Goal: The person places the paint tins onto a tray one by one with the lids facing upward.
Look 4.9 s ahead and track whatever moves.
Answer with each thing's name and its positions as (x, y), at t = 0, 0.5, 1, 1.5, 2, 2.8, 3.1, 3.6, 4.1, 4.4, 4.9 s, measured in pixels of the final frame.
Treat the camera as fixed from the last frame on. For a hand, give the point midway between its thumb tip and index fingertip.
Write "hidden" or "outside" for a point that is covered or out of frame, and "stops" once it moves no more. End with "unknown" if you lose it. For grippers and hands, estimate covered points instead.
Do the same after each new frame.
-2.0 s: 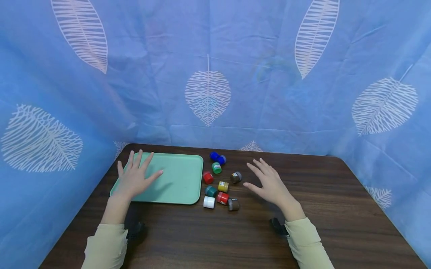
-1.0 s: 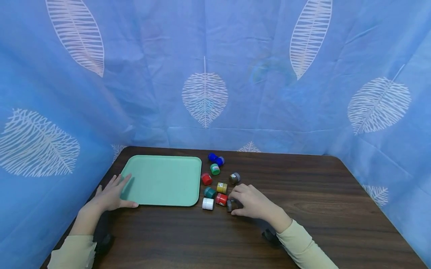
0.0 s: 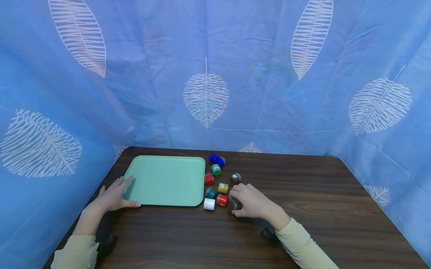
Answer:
brown paint tin: (233, 204) (230, 193) (223, 183) (201, 164) (181, 152) (165, 154) (161, 159) (156, 161) (152, 162) stops
mint green tray: (164, 180) (168, 180) (172, 180) stops
right hand: (236, 207) (233, 194) (224, 183) (205, 165) (184, 152) (168, 155) (165, 158) (160, 161) (156, 161) (158, 158) (169, 152)

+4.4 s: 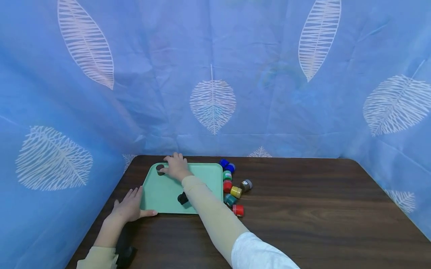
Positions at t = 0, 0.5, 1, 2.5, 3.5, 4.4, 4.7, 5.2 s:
red paint tin: (238, 211) (238, 211) (238, 211) (238, 211) (235, 213) (225, 202) (216, 196) (199, 182)
right hand: (167, 165) (177, 159) (190, 158) (237, 205) (239, 213) (227, 202) (219, 195) (203, 182)

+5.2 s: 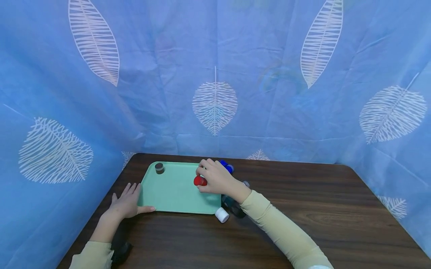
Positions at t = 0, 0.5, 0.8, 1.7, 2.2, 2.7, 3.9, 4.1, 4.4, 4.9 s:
red paint tin: (200, 181) (187, 172) (183, 169) (180, 166) stops
right hand: (203, 182) (191, 173) (187, 170) (184, 166) (182, 167) (184, 167) (210, 194) (216, 201) (223, 208) (227, 212)

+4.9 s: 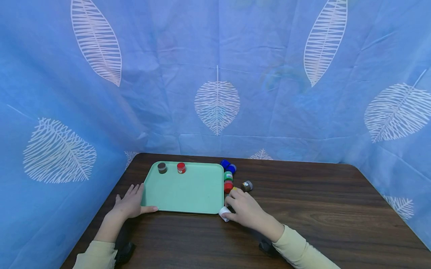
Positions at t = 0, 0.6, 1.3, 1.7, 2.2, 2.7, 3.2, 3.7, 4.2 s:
white paint tin: (224, 214) (223, 215) (220, 216) (218, 210) (214, 197) (207, 185) (201, 179) (200, 172) (204, 169)
right hand: (230, 212) (226, 218) (224, 217) (221, 210) (217, 197) (212, 185) (206, 179) (205, 173) (208, 169)

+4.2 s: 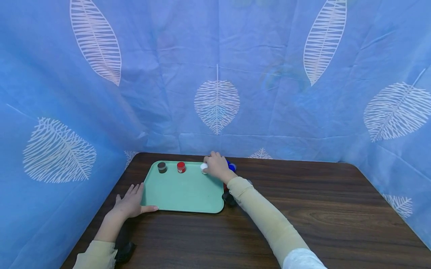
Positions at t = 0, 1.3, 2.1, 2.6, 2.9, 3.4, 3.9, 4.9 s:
dark green paint tin: hidden (230, 199) (230, 199) (230, 199) (230, 198) (231, 201) (227, 198) (203, 187)
right hand: (208, 168) (215, 172) (231, 192) (234, 197) (235, 200) (235, 203) (232, 199) (207, 189)

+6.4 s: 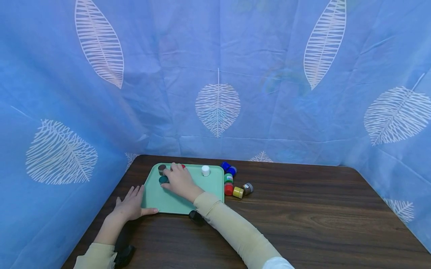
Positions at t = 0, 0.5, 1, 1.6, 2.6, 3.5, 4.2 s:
right hand: (168, 181) (164, 180) (161, 180) (164, 180) (182, 184) (213, 192) (239, 193)

